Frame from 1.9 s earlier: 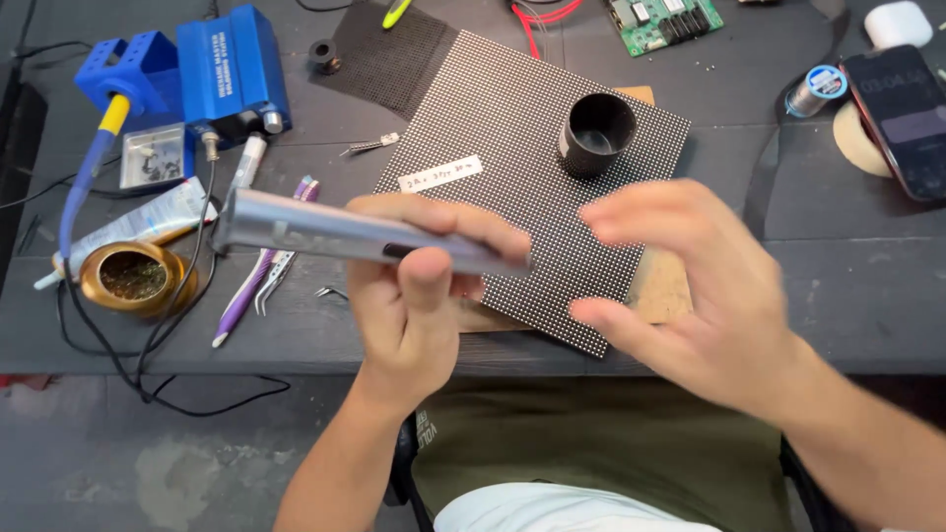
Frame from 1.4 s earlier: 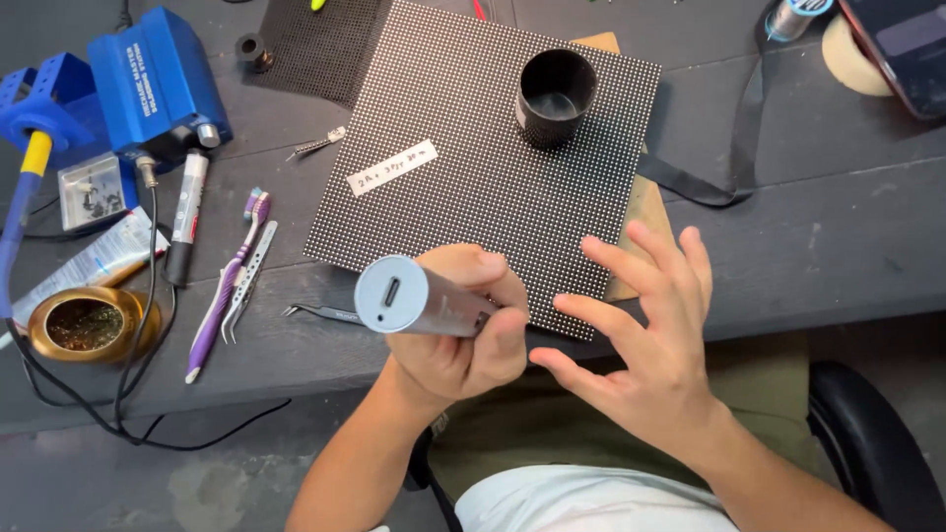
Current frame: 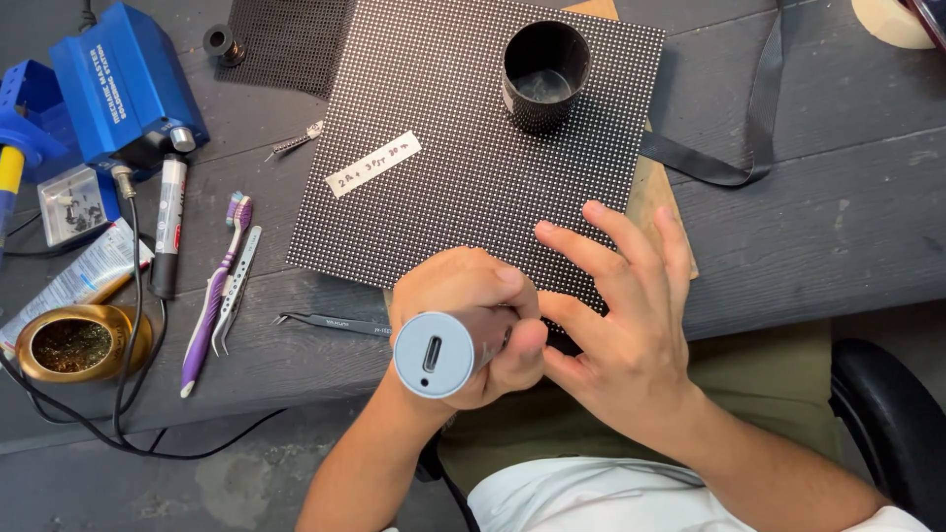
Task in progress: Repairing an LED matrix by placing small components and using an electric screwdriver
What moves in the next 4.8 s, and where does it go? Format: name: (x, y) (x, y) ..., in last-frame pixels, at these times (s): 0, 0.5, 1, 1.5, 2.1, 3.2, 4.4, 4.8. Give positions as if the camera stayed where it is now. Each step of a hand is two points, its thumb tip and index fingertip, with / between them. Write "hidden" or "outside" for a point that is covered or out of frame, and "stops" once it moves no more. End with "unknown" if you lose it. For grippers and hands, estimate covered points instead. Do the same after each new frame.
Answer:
silver electric screwdriver: (463, 343) (469, 347) (476, 347) (486, 346) (489, 339) (379, 324) (411, 322) (421, 325)
left hand: (533, 326)/(519, 288) (542, 325)/(523, 293) (551, 331)/(520, 298) (557, 328)/(525, 295) (558, 329)/(531, 295) (467, 305)/(445, 278) (490, 298)/(469, 283) (491, 300)/(478, 296)

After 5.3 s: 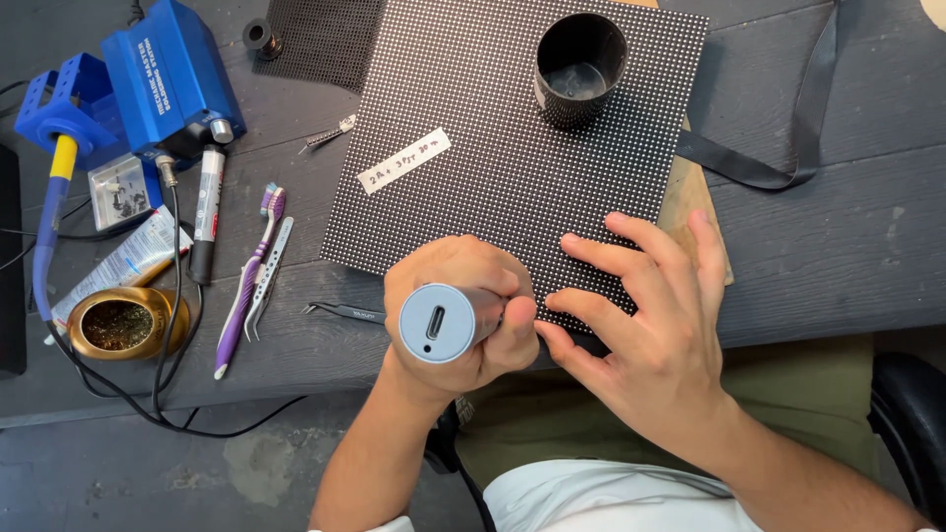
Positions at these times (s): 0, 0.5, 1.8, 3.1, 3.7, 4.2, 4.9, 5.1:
silver electric screwdriver: (458, 318) (459, 323) (368, 238) (391, 230) (398, 222) (407, 219) (409, 248) (423, 247)
left hand: (524, 301)/(502, 310) (527, 304)/(508, 293) (451, 237)/(441, 219) (465, 234)/(450, 227) (472, 231)/(449, 233) (479, 226)/(450, 234) (503, 257)/(483, 212) (507, 261)/(493, 221)

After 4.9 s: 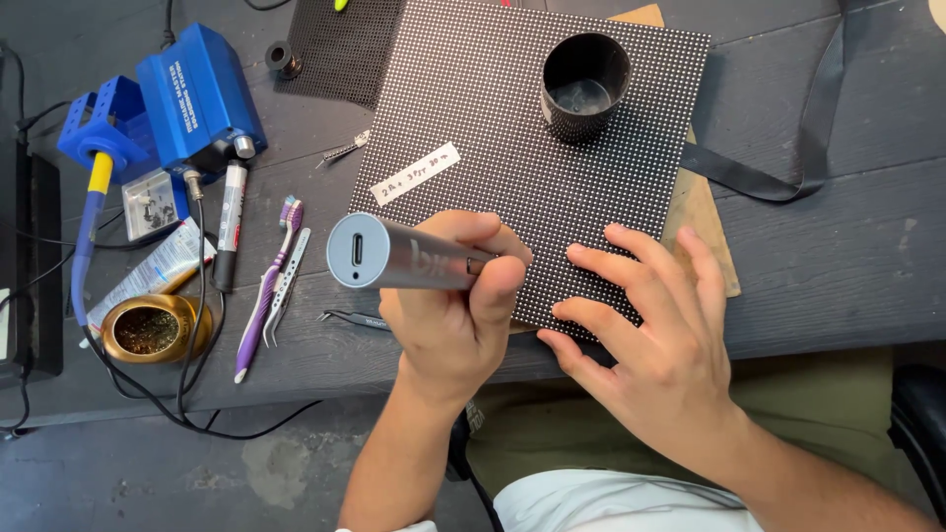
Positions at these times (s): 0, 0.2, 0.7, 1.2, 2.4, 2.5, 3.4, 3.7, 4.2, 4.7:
silver electric screwdriver: (414, 260) (427, 259) (443, 261) (455, 262) (425, 271) (419, 274) (390, 282) (406, 265) (428, 261) (435, 264)
left hand: (503, 269)/(485, 225) (508, 272)/(495, 234) (519, 272)/(502, 236) (527, 264)/(517, 245) (502, 290)/(498, 256) (497, 290)/(494, 256) (470, 291)/(465, 251) (491, 267)/(482, 234) (511, 269)/(515, 251) (515, 266)/(518, 258)
right hand: (545, 322)/(565, 315) (545, 323)/(565, 315) (543, 324)/(563, 313) (543, 321)/(563, 313) (567, 312)/(571, 307) (571, 312)/(571, 307) (548, 328)/(573, 303) (533, 337)/(564, 301) (543, 324)/(566, 301) (543, 324)/(566, 301)

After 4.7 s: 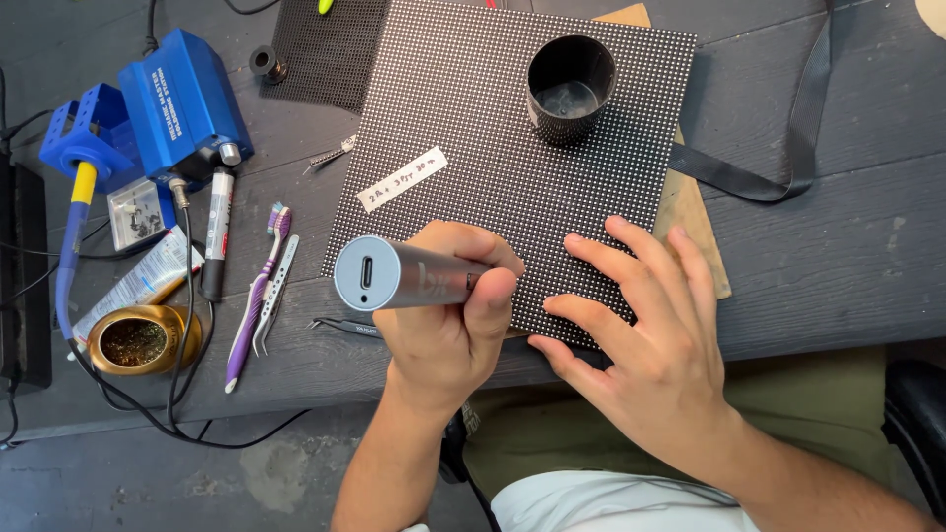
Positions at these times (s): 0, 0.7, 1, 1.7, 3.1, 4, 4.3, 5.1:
silver electric screwdriver: (418, 276) (433, 281) (436, 273) (450, 267) (411, 325) (520, 372) stops
left hand: (498, 278)/(504, 267) (508, 278)/(514, 282) (508, 272)/(497, 256) (521, 270)/(504, 259) (495, 323)/(482, 295) (619, 366)/(586, 334) stops
right hand: (533, 331)/(556, 307) (533, 329)/(556, 305) (533, 329)/(556, 305) (532, 330)/(556, 305) (541, 357)/(578, 301) (586, 355)/(604, 325) (594, 346)/(609, 329) (592, 342)/(604, 330)

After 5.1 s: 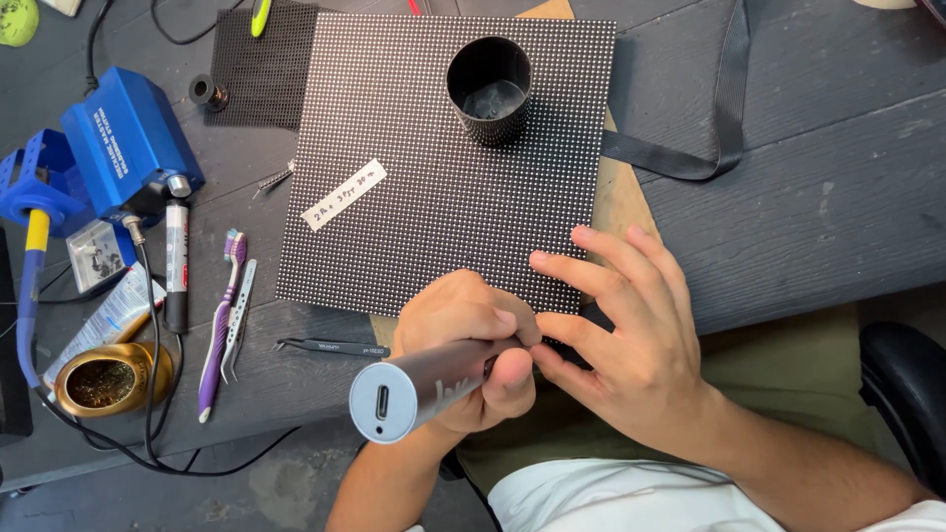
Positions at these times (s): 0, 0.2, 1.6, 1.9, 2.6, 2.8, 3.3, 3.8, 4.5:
silver electric screwdriver: (438, 377) (439, 383) (465, 388) (471, 385) (416, 351) (419, 347) (433, 336) (435, 335) (444, 336)
left hand: (522, 364)/(504, 333) (525, 360)/(506, 331) (543, 352)/(524, 340) (548, 350)/(525, 338) (512, 332)/(488, 285) (512, 332)/(492, 274) (525, 326)/(500, 276) (526, 322)/(502, 278) (531, 318)/(507, 280)
right hand: (525, 339)/(539, 325) (526, 341)/(542, 319) (525, 329)/(541, 308) (529, 334)/(539, 305) (520, 338)/(549, 299) (522, 338)/(541, 288) (529, 338)/(540, 286) stops

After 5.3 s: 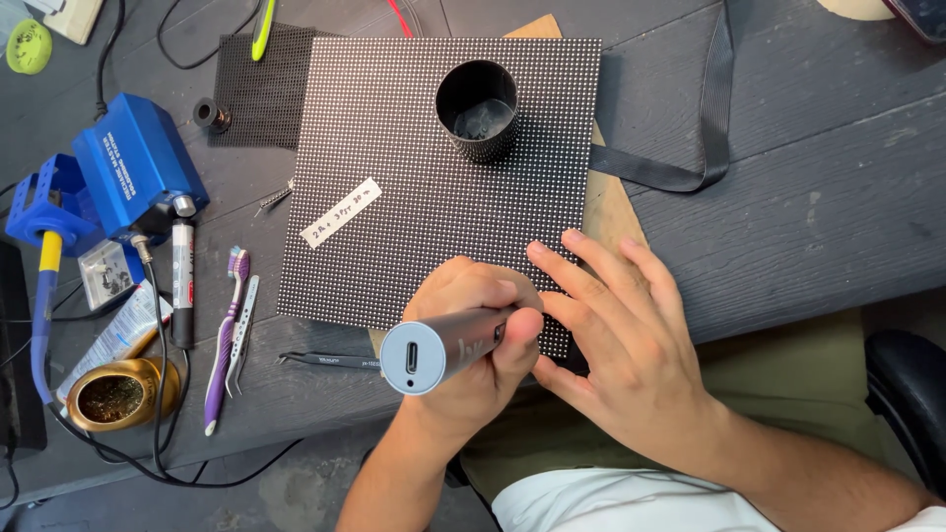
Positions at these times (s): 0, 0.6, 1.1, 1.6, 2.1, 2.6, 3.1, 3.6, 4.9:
silver electric screwdriver: (451, 341) (452, 335) (371, 332) (381, 325) (381, 327) (384, 325) (396, 318) (405, 311) (343, 270)
left hand: (533, 322)/(507, 298) (535, 319)/(513, 304) (458, 310)/(443, 285) (460, 306)/(446, 288) (458, 304)/(444, 286) (462, 303)/(449, 285) (473, 296)/(455, 285) (481, 295)/(482, 290) (446, 261)/(439, 255)
right hand: (522, 345)/(535, 295) (522, 349)/(535, 295) (506, 348)/(523, 310) stops

